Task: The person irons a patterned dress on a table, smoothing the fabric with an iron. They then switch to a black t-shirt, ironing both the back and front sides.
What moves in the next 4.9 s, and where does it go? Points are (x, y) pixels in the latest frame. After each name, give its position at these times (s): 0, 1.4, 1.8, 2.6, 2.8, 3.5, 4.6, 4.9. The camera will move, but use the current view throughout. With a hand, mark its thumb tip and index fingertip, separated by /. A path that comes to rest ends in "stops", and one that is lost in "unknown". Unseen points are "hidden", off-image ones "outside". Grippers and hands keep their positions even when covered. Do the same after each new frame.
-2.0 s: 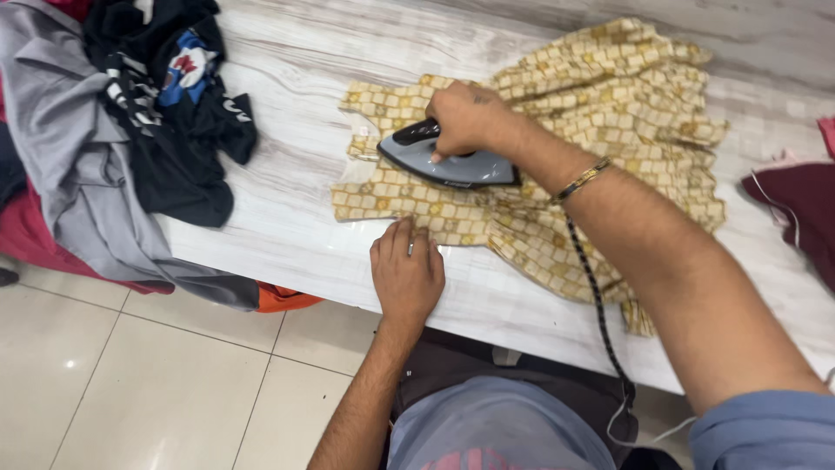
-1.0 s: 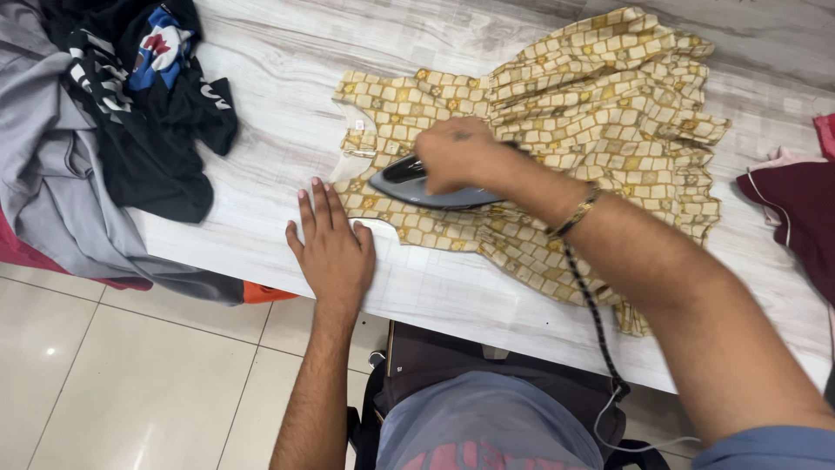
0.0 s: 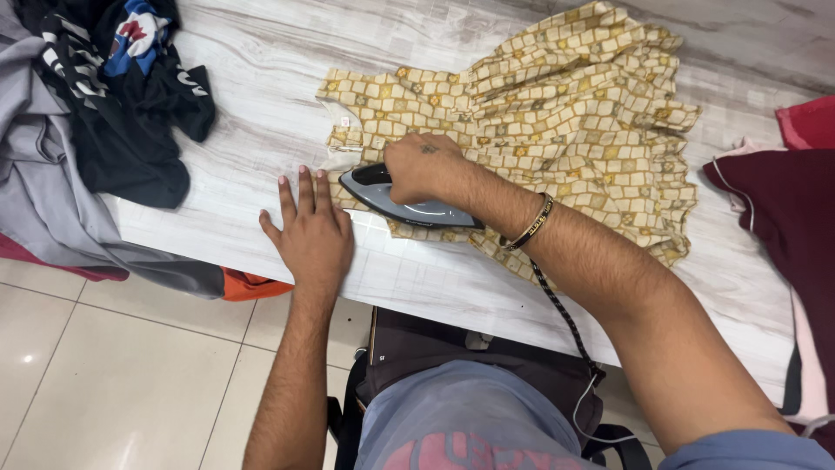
grey and black iron: (410, 200) (434, 203) (433, 212) (385, 203) (371, 200) (347, 201) (364, 187) (361, 166)
left hand: (336, 209)/(319, 173) (333, 219)/(316, 194) (333, 220)/(316, 196) (315, 236)/(312, 212) (315, 236)/(316, 217) (310, 242)/(319, 227) (339, 244)/(333, 217) (331, 243)/(330, 221)
right hand: (399, 194)/(401, 173) (441, 200)/(409, 161) (437, 213)/(398, 176) (392, 199)/(354, 162) (378, 198)/(338, 160) (351, 198)/(306, 168) (357, 178)/(331, 143) (336, 149)/(344, 94)

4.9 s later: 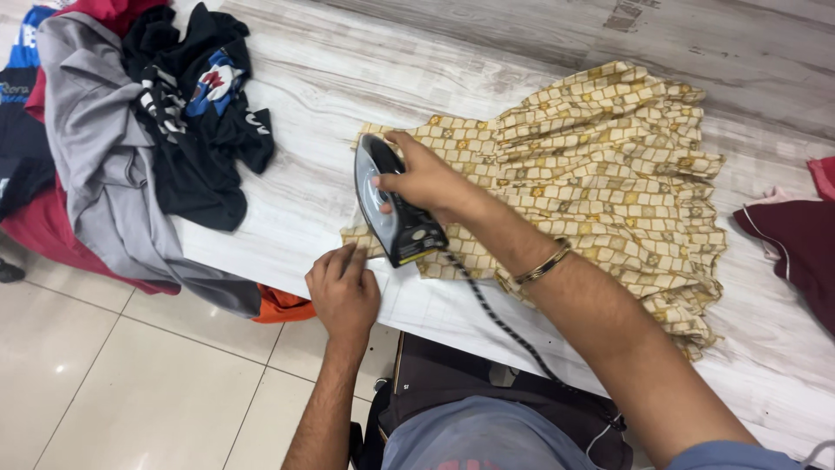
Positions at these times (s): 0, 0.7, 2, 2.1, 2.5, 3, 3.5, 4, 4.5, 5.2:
grey and black iron: (394, 200) (387, 213) (385, 145) (402, 139) (435, 163) (431, 158) (434, 173) (468, 172) (480, 149) (501, 152)
left hand: (361, 268)/(362, 248) (362, 270)/(363, 253) (359, 272)/(364, 260) (360, 266)/(363, 254) (402, 216)/(374, 182) (402, 217)/(366, 185) (400, 218)/(364, 188) (397, 218)/(364, 190) (406, 216)/(371, 184) (433, 202)/(409, 164)
right hand: (374, 183)/(385, 137) (370, 172)/(388, 137) (359, 121)/(364, 84) (382, 124)/(386, 83) (443, 158)/(414, 126) (425, 155)/(403, 130) (428, 172)/(402, 146) (462, 172)/(433, 143) (475, 151)/(457, 118) (507, 147)/(495, 107)

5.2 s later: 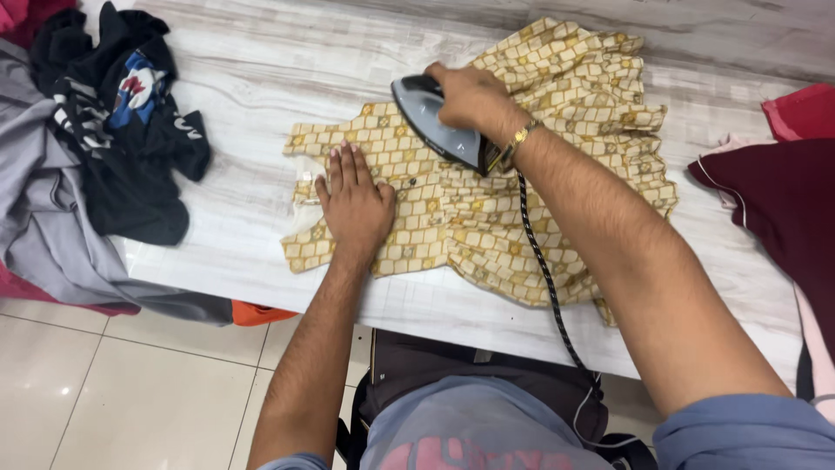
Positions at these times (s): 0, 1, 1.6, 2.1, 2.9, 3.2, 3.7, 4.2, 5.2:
grey and black iron: (444, 124) (567, 234) (520, 235) (491, 236) (667, 243) (583, 228) (487, 159) (570, 143) (526, 170)
left hand: (381, 185)/(352, 149) (381, 187)/(353, 151) (381, 184)/(356, 149) (380, 178)/(353, 143) (379, 174)/(354, 142) (384, 175)/(364, 146) (404, 158)/(388, 125) (408, 159)/(385, 123) (400, 173)/(370, 143)
right hand: (448, 119)/(431, 77) (558, 214)/(577, 173) (511, 221)/(525, 165) (485, 218)/(493, 172) (673, 213)/(701, 182) (568, 220)/(588, 159) (492, 131)/(484, 103) (589, 114)/(585, 85) (525, 162)/(522, 112)

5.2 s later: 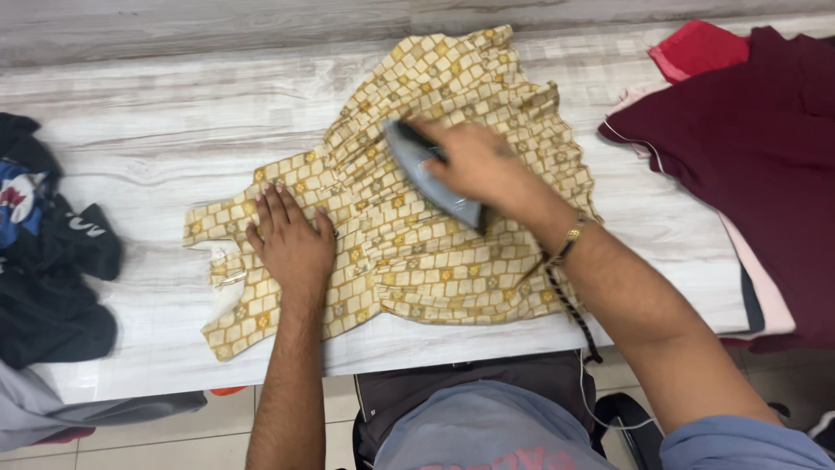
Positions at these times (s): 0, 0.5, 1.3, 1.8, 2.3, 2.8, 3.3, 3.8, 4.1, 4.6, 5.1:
grey and black iron: (436, 175) (386, 151) (437, 149) (469, 96) (499, 103) (419, 229) (457, 187) (462, 284) (557, 206) (491, 309) (612, 301)
left hand: (319, 211)/(278, 189) (311, 214)/(273, 193) (312, 212)/(274, 189) (339, 183)/(300, 158) (337, 177)/(300, 153) (358, 219)/(341, 191) (366, 214)/(346, 186) (364, 220)/(345, 190) (365, 219)/(345, 190) (392, 246)/(370, 213) (393, 247)/(369, 214)
right hand: (432, 167)/(413, 119) (365, 112)/(374, 127) (426, 134)/(404, 101) (473, 66)/(452, 46) (489, 76)/(479, 31) (422, 257)/(422, 175) (465, 192)/(458, 143) (469, 306)/(466, 261) (565, 214)/(577, 165) (495, 333)/(498, 286) (617, 318)/(640, 272)

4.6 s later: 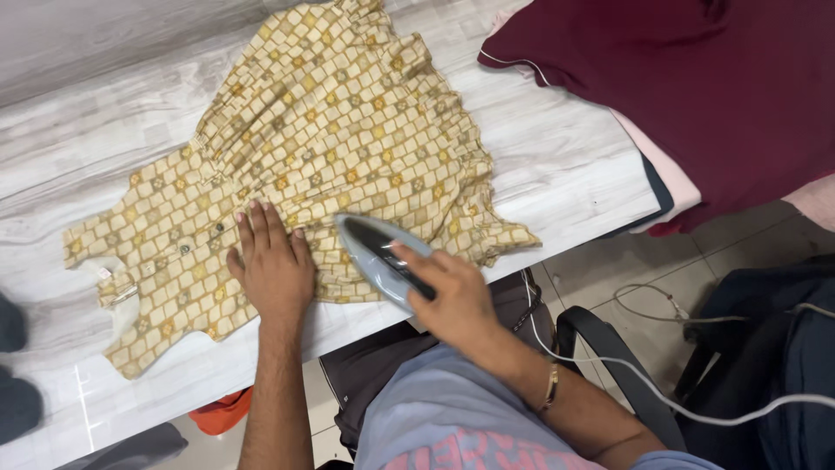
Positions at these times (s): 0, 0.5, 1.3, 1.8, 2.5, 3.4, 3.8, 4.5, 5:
grey and black iron: (389, 262) (501, 224) (582, 202) (452, 184) (586, 125) (586, 149) stops
yellow patterned dress: (300, 176) (300, 176) (304, 170) (289, 156) (287, 173) (287, 173) (299, 175) (281, 169) (297, 185)
left hand: (296, 232)/(266, 205) (299, 233)/(266, 207) (425, 203)/(431, 205) (391, 172)/(383, 157) (344, 259)/(326, 232) (231, 323)/(222, 289) (198, 335)/(194, 312) (201, 318)/(188, 294) outside
right hand: (408, 286)/(394, 240) (517, 238)/(523, 188) (587, 229)/(628, 185) (476, 218)/(474, 172) (611, 184)/(612, 152) (588, 226)/(620, 203) (414, 185)/(403, 153) (448, 162)/(435, 147) (552, 2)/outside

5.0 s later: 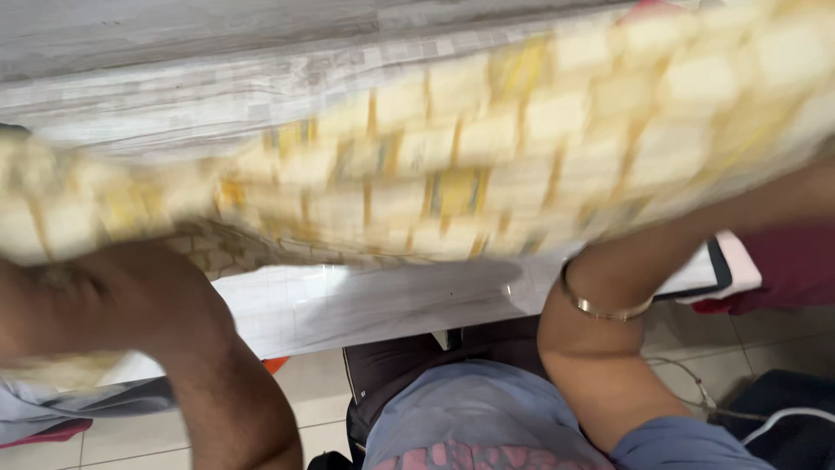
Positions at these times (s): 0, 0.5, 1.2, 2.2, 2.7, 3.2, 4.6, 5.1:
grey and black iron: (696, 202) (696, 202) (696, 202) (703, 170) (330, 171) (271, 206) (246, 209) (245, 212)
yellow patterned dress: (431, 163) (412, 164) (400, 165) (406, 148) stops
left hand: (93, 207)/(64, 173) (250, 105)/(170, 64) (313, 144)/(275, 119) (244, 221)/(220, 198) (197, 262)/(191, 243) (191, 259)/(191, 242) (179, 272)/(186, 256) (176, 273)/(185, 257)

